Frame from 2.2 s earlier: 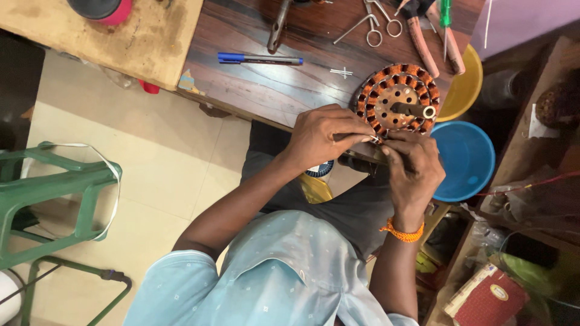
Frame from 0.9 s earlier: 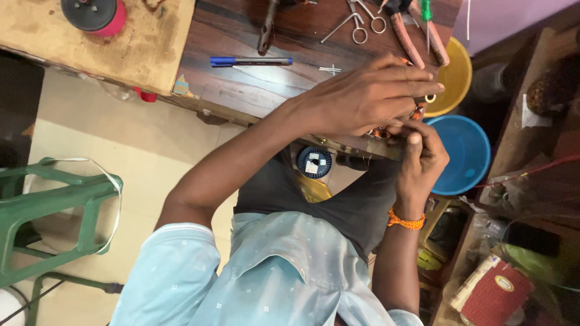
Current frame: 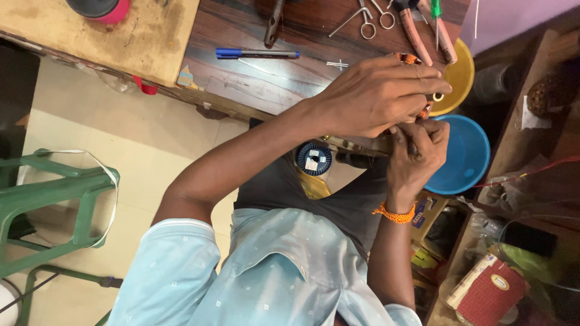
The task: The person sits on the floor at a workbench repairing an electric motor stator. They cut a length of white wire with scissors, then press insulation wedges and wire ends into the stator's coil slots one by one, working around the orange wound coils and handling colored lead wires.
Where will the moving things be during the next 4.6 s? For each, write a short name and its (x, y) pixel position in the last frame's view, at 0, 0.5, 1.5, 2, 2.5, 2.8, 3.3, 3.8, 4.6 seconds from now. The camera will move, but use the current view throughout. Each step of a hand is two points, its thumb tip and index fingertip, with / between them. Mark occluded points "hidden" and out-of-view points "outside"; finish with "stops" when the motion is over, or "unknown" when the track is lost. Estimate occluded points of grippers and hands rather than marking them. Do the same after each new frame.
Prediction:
short white insulation sleeve: hidden hidden hidden hidden (338, 114) (338, 118) (342, 133) stops
left hand: (406, 115)/(408, 106) (335, 134)/(355, 129) (335, 107)/(337, 97) (328, 64)/(335, 50) (337, 114)/(342, 101) (334, 121)/(344, 107) (335, 134)/(344, 128) stops
right hand: (392, 129)/(403, 123) (402, 162)/(407, 159) (367, 138)/(372, 135) (378, 131)/(382, 131) (369, 134)/(373, 134) (361, 138)/(364, 138) (357, 142)/(361, 145) stops

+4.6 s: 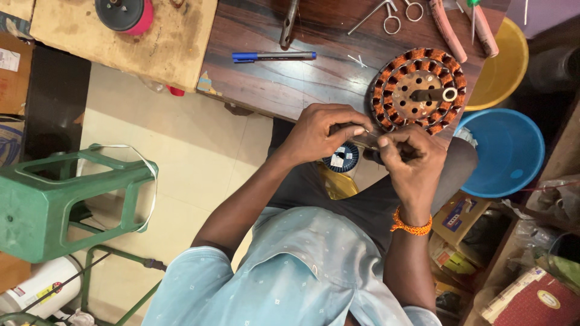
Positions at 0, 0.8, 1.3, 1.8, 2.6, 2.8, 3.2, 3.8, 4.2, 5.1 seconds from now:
round stator with copper coils: (418, 93) (418, 93) (418, 93) (418, 93) (418, 93) (418, 93) (418, 93) (418, 93) (423, 81) (428, 81)
short white insulation sleeve: (365, 131) (370, 134) (373, 134) (374, 132) (377, 131) (377, 131) (376, 129) (390, 132) hidden hidden
left hand: (359, 131)/(368, 126) (367, 136)/(369, 125) (370, 136)/(371, 127) (370, 136)/(372, 125) (352, 133)/(358, 112) (357, 133)/(359, 122) (358, 132)/(363, 121) (378, 145)/(381, 133) (383, 112)/(386, 101) (389, 100)/(393, 92)
right hand: (383, 138)/(387, 143) (380, 138)/(387, 133) (381, 136)/(391, 132) (385, 134)/(393, 125) (391, 134)/(397, 129) (390, 134)/(397, 129) (390, 134)/(398, 130) (393, 138)/(400, 133) (414, 111)/(419, 109) (419, 122)/(422, 119)

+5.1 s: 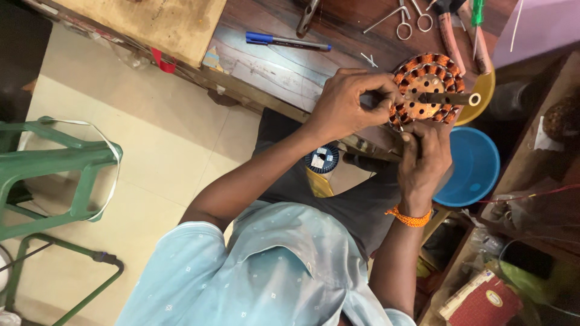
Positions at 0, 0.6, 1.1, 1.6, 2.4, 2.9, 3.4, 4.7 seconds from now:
round stator with copper coils: (426, 91) (416, 89) (411, 88) (413, 85) (415, 91) stops
left hand: (388, 105)/(392, 98) (377, 128)/(387, 110) (369, 129)/(386, 120) (378, 120)/(393, 116) (360, 38)/(366, 29) (337, 120)/(340, 96) (322, 134)/(324, 127) (323, 128)/(336, 124)
right hand: (408, 131)/(412, 128) (454, 122)/(447, 116) (437, 120)/(431, 113) (443, 124)/(438, 121) (413, 155)/(420, 150) (404, 145)/(409, 138) (368, 150)/(368, 144) (357, 144)/(359, 142)

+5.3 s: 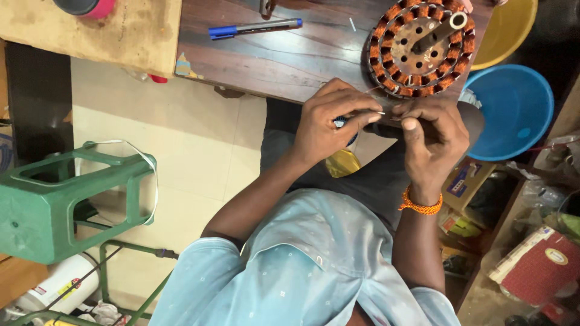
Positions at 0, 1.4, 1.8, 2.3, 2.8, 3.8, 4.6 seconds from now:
left hand: (374, 117)/(374, 106) (375, 125)/(376, 112) (374, 124)/(376, 111) (377, 120)/(378, 108) (378, 120)/(383, 108) (380, 118)/(383, 107) (390, 116)/(391, 104)
right hand: (404, 114)/(409, 115) (397, 117)/(399, 117) (391, 117)/(396, 116) (386, 119)/(395, 115) (396, 115)/(405, 110) (390, 112)/(398, 108) (399, 110)/(406, 106)

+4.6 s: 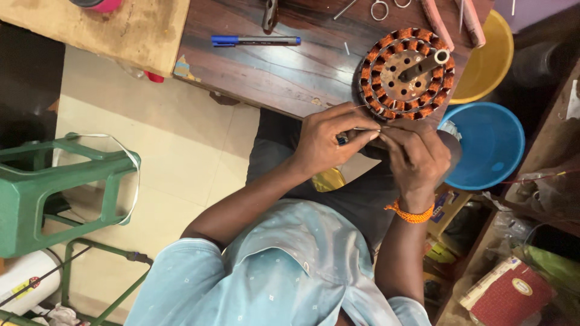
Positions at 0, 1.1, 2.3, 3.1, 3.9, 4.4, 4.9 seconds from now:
round stator with copper coils: (406, 75) (408, 70) (415, 69) (410, 69) (420, 78) stops
left hand: (376, 134)/(377, 124) (400, 135)/(415, 125) (445, 104)/(444, 103) (430, 114)/(449, 96) (370, 185)/(383, 176) outside (453, 247)/(475, 285)
right hand: (384, 130)/(391, 127) (418, 121)/(430, 122) (422, 116)/(434, 107) (413, 118)/(417, 105) (531, 291)/(519, 285) unknown

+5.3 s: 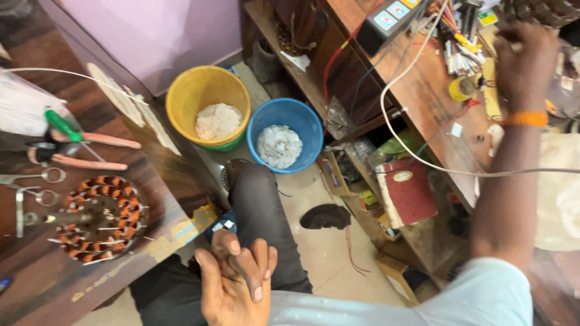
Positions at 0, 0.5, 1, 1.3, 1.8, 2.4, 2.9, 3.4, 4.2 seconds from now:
thick bundle of colored lead wires: (460, 47) (464, 57) outside outside (386, 215) (376, 218) (479, 225) hidden hidden
few white-sleeved lead wires (red, yellow, blue): hidden hidden hidden hidden hidden hidden (261, 219) (281, 253) (279, 244)
left hand: (196, 256)/(235, 252) (157, 274)/(190, 247) (217, 289)/(232, 278) (322, 278)/(322, 272) (357, 230)/(361, 207) (328, 236)/(342, 221) (239, 233)/(247, 221) (266, 246)/(264, 241) (261, 246)/(262, 237)
right hand: (491, 30)/(492, 23) (435, 24)/(446, 14) outside outside (417, 198)/(407, 198) (385, 212)/(375, 202) (467, 215)/(461, 200) unknown

